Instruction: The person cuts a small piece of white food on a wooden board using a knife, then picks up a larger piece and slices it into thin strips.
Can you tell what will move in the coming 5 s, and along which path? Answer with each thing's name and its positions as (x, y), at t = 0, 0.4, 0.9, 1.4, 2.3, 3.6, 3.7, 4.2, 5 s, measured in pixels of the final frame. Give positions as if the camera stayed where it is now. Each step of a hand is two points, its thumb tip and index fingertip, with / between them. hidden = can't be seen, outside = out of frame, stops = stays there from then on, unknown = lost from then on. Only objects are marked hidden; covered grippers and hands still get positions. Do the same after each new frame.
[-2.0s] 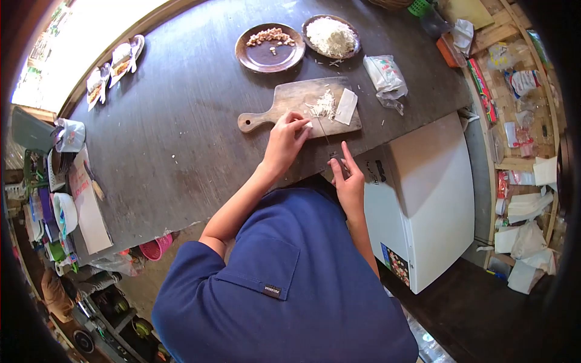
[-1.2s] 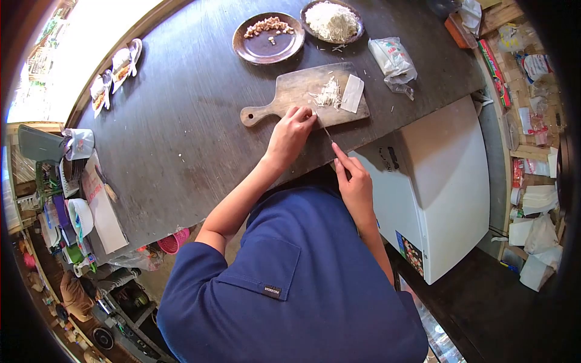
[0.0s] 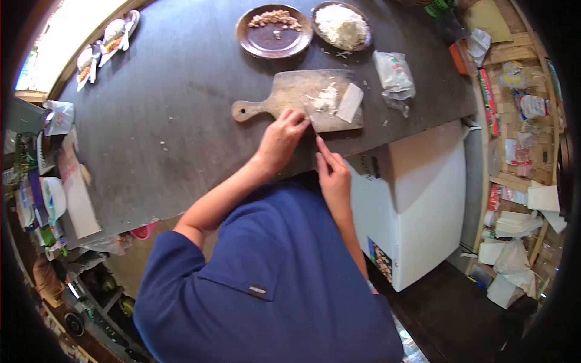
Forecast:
black-handled kitchen knife: (319, 142) (318, 141) (319, 140) (320, 146) (319, 139) (324, 150) (323, 149) (321, 145) (325, 157)
right hand: (317, 155)/(317, 137) (320, 158)/(320, 139) (320, 157)/(321, 138) (322, 162)/(323, 144) (321, 156)/(323, 138) (327, 166)/(327, 149) (326, 163)/(327, 146) (325, 159)/(325, 141) (329, 176)/(329, 160)

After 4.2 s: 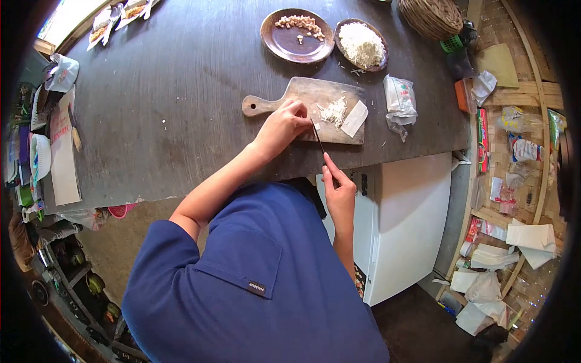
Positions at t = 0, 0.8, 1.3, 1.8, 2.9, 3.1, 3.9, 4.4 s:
black-handled kitchen knife: (323, 153) (324, 166) (322, 163) (320, 161) (323, 158) (327, 162) (322, 158) (322, 158)
right hand: (324, 167)/(327, 151) (325, 185)/(327, 170) (322, 178)/(326, 164) (319, 177)/(323, 163) (323, 173)/(326, 157) (328, 179)/(332, 162) (320, 172)/(324, 157) (322, 174)/(326, 159)

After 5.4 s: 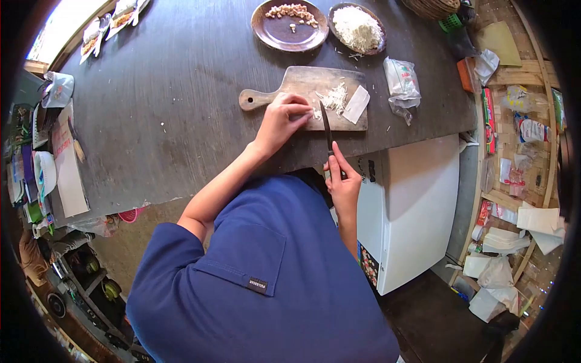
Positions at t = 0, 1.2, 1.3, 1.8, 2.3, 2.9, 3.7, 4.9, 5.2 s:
black-handled kitchen knife: (330, 144) (355, 135) (364, 136) (367, 146) (389, 148) (387, 149) (347, 138) (341, 144) (340, 143)
long white food strip: (353, 103) (353, 103) (353, 103) (353, 103) (353, 103) (342, 105) (324, 107) (314, 115) (315, 115)
left hand: (308, 115)/(309, 108) (316, 110)/(310, 86) (329, 119)/(320, 91) (339, 110)/(344, 87) (370, 111)/(368, 90) (368, 102)/(366, 92) (321, 119)/(324, 106) (309, 127)/(320, 115) (310, 126)/(321, 115)
right hand: (328, 158)/(331, 143) (356, 150)/(358, 134) (361, 149)/(365, 134) (365, 158)/(371, 141) (386, 159)/(391, 147) (384, 162)/(389, 149) (351, 155)/(353, 140) (346, 161)/(351, 137) (346, 161)/(352, 138)

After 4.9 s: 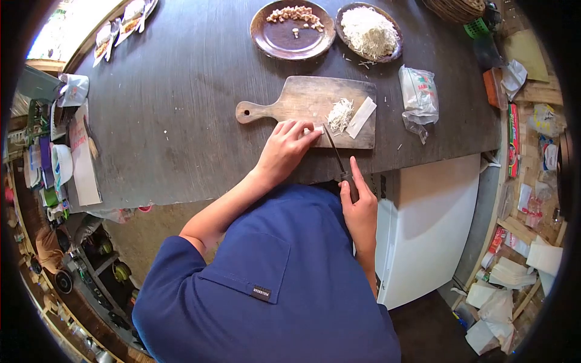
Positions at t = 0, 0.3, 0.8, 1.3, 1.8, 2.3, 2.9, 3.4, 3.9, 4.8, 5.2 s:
black-handled kitchen knife: (340, 163) (340, 162) (334, 163) (331, 154) (333, 162) (334, 163) (333, 160) (331, 152) (330, 158) (331, 161) (331, 155)
right hand: (345, 183)/(353, 157) (344, 183)/(353, 158) (336, 188)/(335, 164) (330, 180)/(331, 154) (333, 187)/(334, 163) (336, 189)/(335, 165) (334, 185)/(335, 161) (331, 177)/(331, 152) (332, 181)/(332, 157) (333, 184)/(333, 160) (331, 179)/(332, 155)

